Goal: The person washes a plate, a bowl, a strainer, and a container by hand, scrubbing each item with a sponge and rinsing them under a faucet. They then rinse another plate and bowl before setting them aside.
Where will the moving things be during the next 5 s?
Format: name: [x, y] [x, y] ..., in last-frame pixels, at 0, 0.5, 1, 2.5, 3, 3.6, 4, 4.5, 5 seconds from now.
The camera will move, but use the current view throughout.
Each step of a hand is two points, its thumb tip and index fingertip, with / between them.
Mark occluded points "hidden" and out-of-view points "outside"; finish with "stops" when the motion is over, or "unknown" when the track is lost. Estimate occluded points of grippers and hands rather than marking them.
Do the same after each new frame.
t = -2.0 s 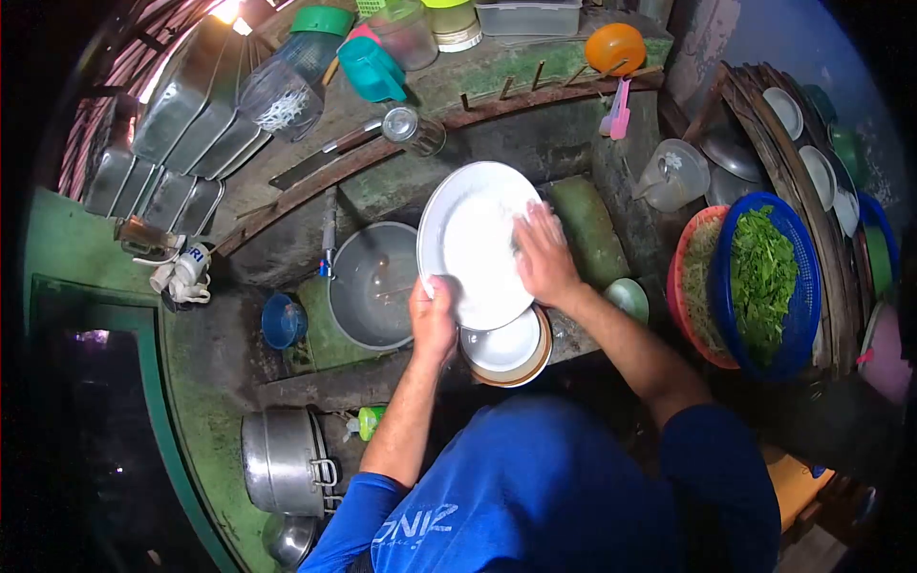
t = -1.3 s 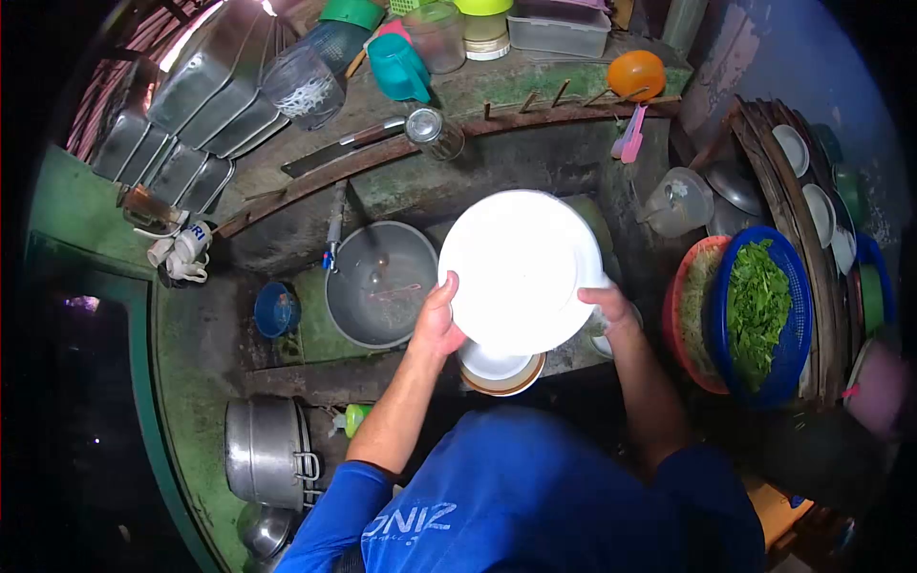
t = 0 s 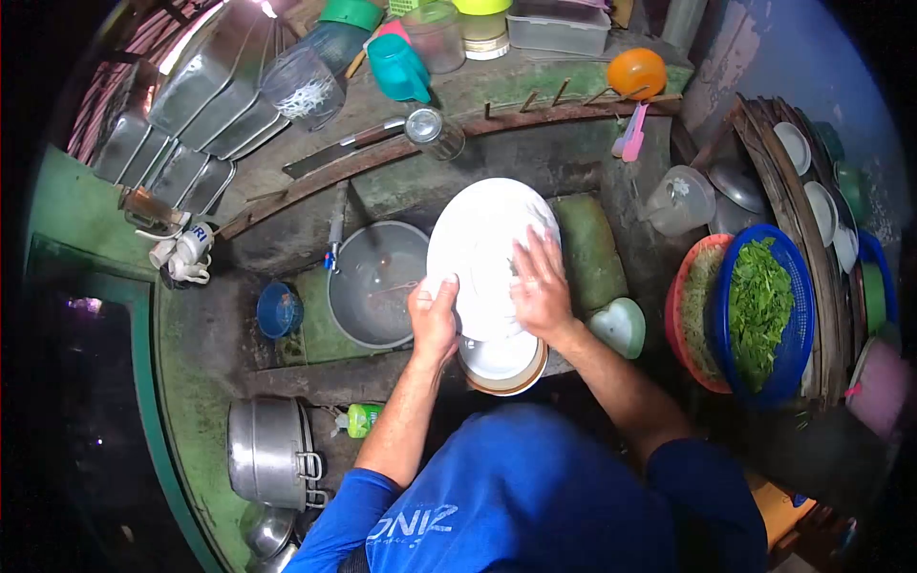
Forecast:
large white plate: [491, 259] [482, 230] [497, 232] [499, 349] [496, 341] stops
grey-green scrubbing sponge: [517, 265] [544, 276] hidden [557, 323] [615, 327] [609, 319] [545, 334] [544, 268] hidden
left hand: [452, 273]/[460, 262] [448, 265]/[447, 249] [465, 249]/[470, 234] [459, 346]/[448, 329] [457, 343]/[448, 329] [452, 340]/[450, 328] [448, 340]/[449, 331] [431, 352]/[427, 340] [408, 387]/[406, 381]
right hand: [513, 277]/[512, 241] [554, 231]/[551, 225] [554, 228]/[562, 217] [545, 320]/[552, 320] [608, 321]/[619, 314] [603, 311]/[612, 302] [536, 331]/[554, 307] [536, 266]/[543, 270] [523, 257]/[526, 254]

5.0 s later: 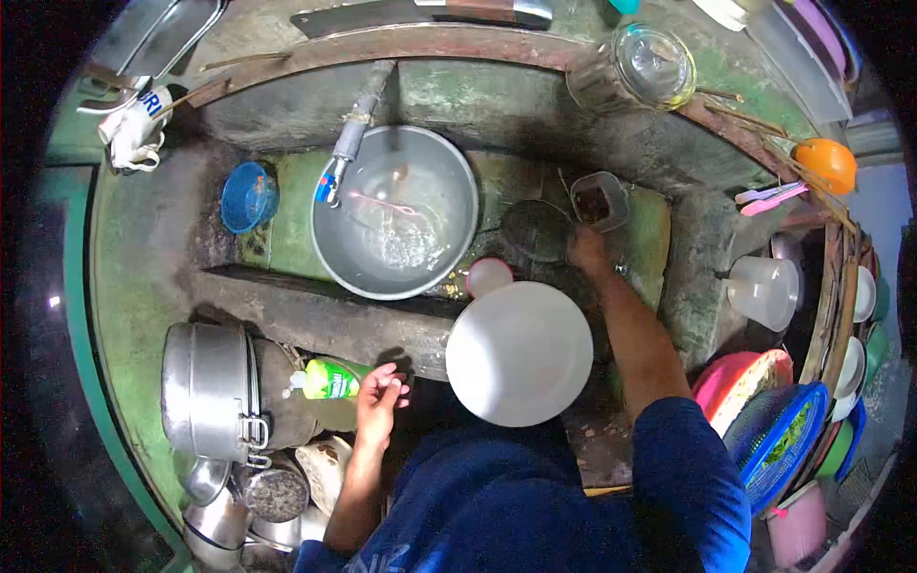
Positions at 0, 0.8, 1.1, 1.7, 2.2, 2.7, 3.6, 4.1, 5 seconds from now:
metal mesh strainer: [536, 231] [564, 209] [545, 227] [505, 198] [578, 260] [557, 269] [559, 275] [559, 278] [551, 227]
thin metal spoon: [563, 182] [563, 182] [563, 182] [563, 182] [563, 182] [566, 199] [414, 199] hidden hidden
left hand: [395, 377]/[392, 363] [386, 378]/[385, 364] [377, 371]/[377, 357] [347, 298]/[360, 286] [344, 302]/[357, 291] [346, 357]/[354, 347] [347, 363]/[354, 350] [355, 367]/[363, 355] [600, 274]/[586, 230]
right hand: [568, 234]/[572, 230] [581, 222]/[594, 215] [580, 236]/[588, 215] [548, 234]/[548, 178] [616, 297]/[614, 301] [583, 238]/[591, 237] [491, 169]/[500, 161] [583, 267]/[590, 263] [595, 323]/[602, 317]

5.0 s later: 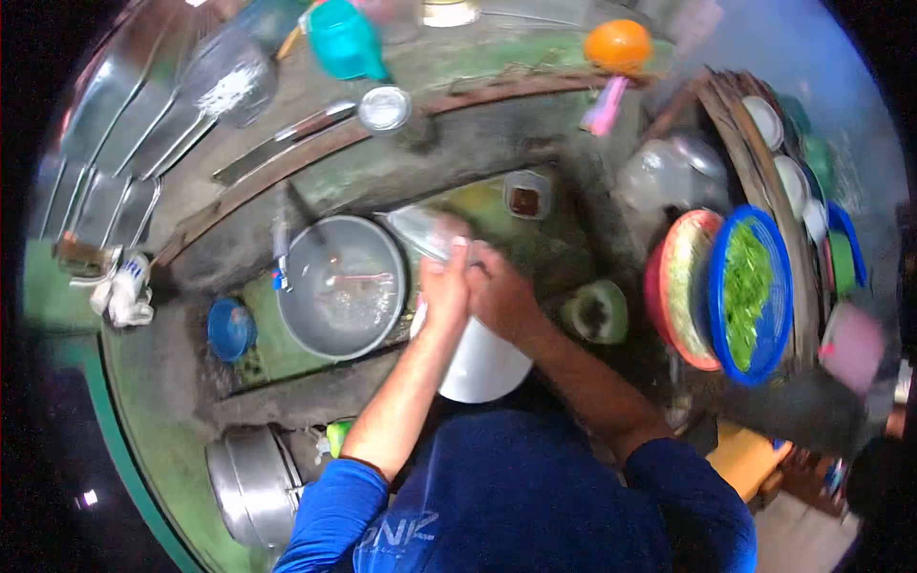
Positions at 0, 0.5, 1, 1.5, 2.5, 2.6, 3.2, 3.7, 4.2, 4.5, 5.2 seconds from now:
grey-green scrubbing sponge: [593, 315] [586, 297] [609, 304] [563, 235] [509, 264] [560, 210] [514, 302] [533, 251] [602, 227] [598, 282] [618, 285]
metal mesh strainer: [427, 232] [480, 245] [506, 250] [530, 250] [473, 252] [495, 259] [487, 237] [465, 243] [471, 242] [515, 209] [538, 240]
left hand: [459, 239]/[444, 220] [447, 276]/[464, 243] [473, 271]/[489, 241] [526, 277]/[526, 256] [471, 287]/[470, 243] [484, 297]/[480, 249] [478, 277]/[481, 236] [443, 282]/[445, 236] [429, 284]/[433, 245] [523, 284]/[526, 253] [505, 314]/[508, 315]
right hand: [483, 275]/[486, 268] [574, 311]/[575, 293] [597, 289]/[605, 291] [569, 208]/[568, 199] [498, 238]/[505, 219] [528, 200]/[526, 185] [496, 286]/[502, 262] [525, 226]/[529, 234] [573, 201]/[572, 203] [604, 236]/[593, 229] [623, 236]/[621, 228]

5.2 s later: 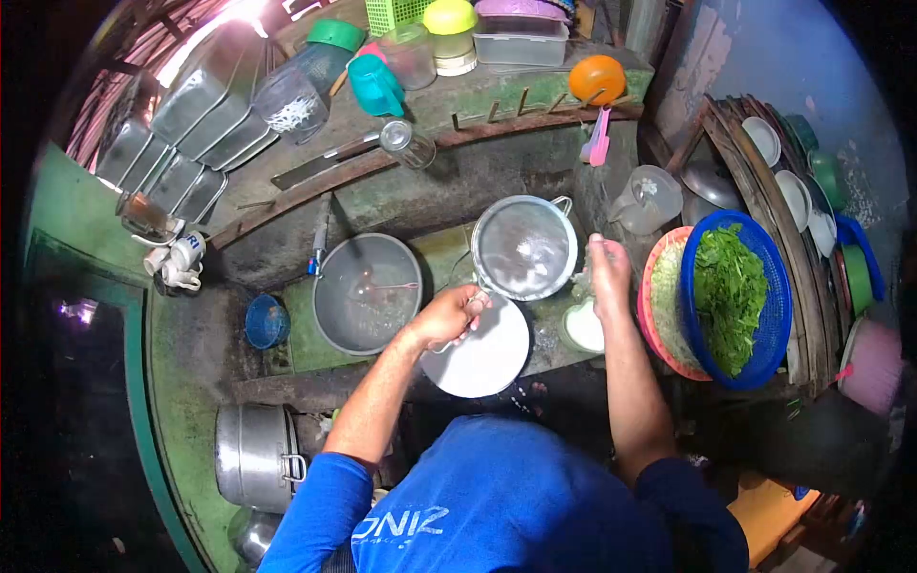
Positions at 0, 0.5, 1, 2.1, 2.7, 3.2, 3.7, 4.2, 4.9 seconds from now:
grey-green scrubbing sponge: [583, 278] [508, 272] [515, 267] [523, 266] [549, 280] [544, 274] [525, 265] hidden hidden
metal mesh strainer: [524, 248] [524, 236] [526, 242] [524, 240] [482, 243] [521, 234] [514, 263] [453, 263] [453, 263]
left hand: [485, 302]/[490, 306] [498, 313]/[508, 299] [497, 319]/[507, 298] [501, 318]/[508, 293] [482, 299]/[490, 291] [500, 345]/[510, 318] [391, 345]/[394, 336] [407, 397]/[402, 394] [420, 398]/[418, 394]
right hand: [592, 238]/[595, 234] [516, 273]/[509, 250] [520, 267]/[520, 244] [525, 265]/[526, 242] [543, 268]/[544, 263] [532, 280]/[532, 272] [520, 271]/[526, 260] [509, 265]/[512, 264] [465, 294]/[470, 300]

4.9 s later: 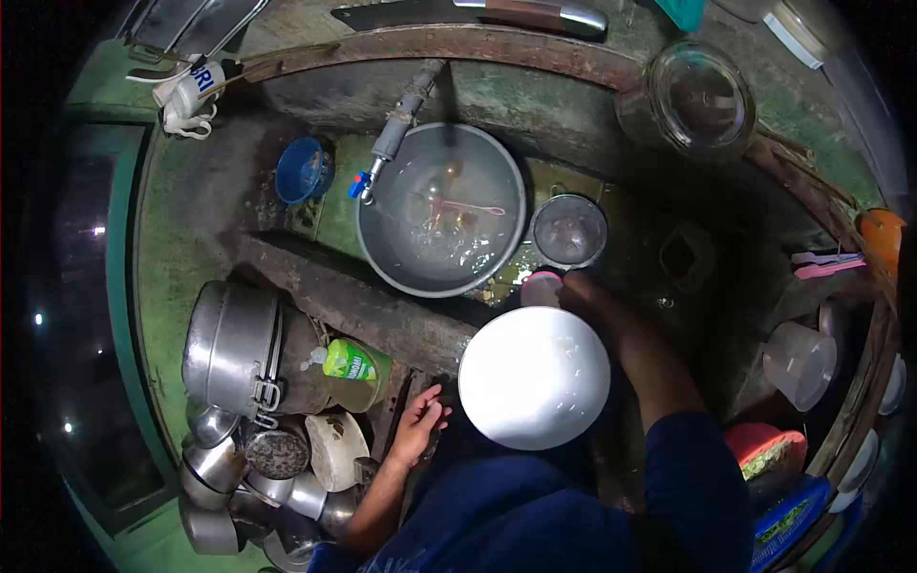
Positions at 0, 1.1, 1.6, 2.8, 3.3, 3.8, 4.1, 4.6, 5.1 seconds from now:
grey-green scrubbing sponge: hidden hidden hidden [630, 417] [636, 420] [634, 451] [625, 461] [630, 458] [625, 453]
square white plastic container: [686, 255] [659, 228] [479, 250] [406, 227] [344, 212] [374, 206] [399, 222] [376, 237] [403, 230]
small pink cup: [542, 289] [569, 239] stops
left hand: [438, 401]/[439, 384] [413, 370]/[416, 355] [445, 253]/[451, 222] [400, 251]/[386, 213] [338, 235]/[359, 216] [357, 223]/[367, 205] [385, 242]/[398, 221] [364, 256]/[367, 227] [390, 253]/[389, 225]
right hand: [560, 281]/[560, 288] [669, 246]/[671, 249] [527, 235]/[548, 234] [637, 356]/[638, 388] [641, 357]/[647, 381] [649, 392]/[645, 418] [645, 404]/[635, 432] [642, 401]/[640, 421] [638, 390]/[635, 419]

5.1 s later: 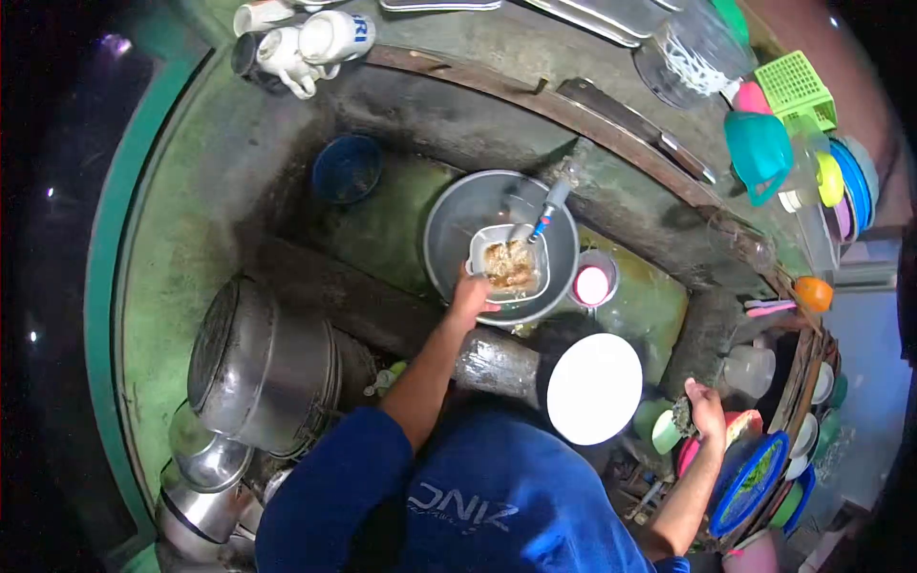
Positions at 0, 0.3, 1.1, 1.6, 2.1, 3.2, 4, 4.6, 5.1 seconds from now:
grey-green scrubbing sponge: [683, 415] [686, 417] [691, 444] [695, 451] hidden [693, 402] [694, 408] [679, 415] [689, 406]
square white plastic container: [509, 264] [457, 236] [525, 259] [352, 196] [543, 332] [714, 420] [724, 405] [699, 400] [709, 384]
left hand: [490, 282]/[476, 256] [428, 251]/[437, 245] [506, 264]/[496, 237] [372, 212]/[391, 200] [525, 370]/[533, 339] [715, 424]/[715, 379] [729, 396]/[726, 354] [696, 389]/[701, 360] [695, 396]/[695, 355]
right hand: [689, 376]/[684, 395] [693, 380]/[688, 396] [706, 412]/[694, 427] [716, 437]/[708, 433] [646, 414]/[650, 403] [697, 410]/[698, 400] [683, 424]/[693, 409] [678, 428]/[683, 418] [678, 425]/[681, 411]

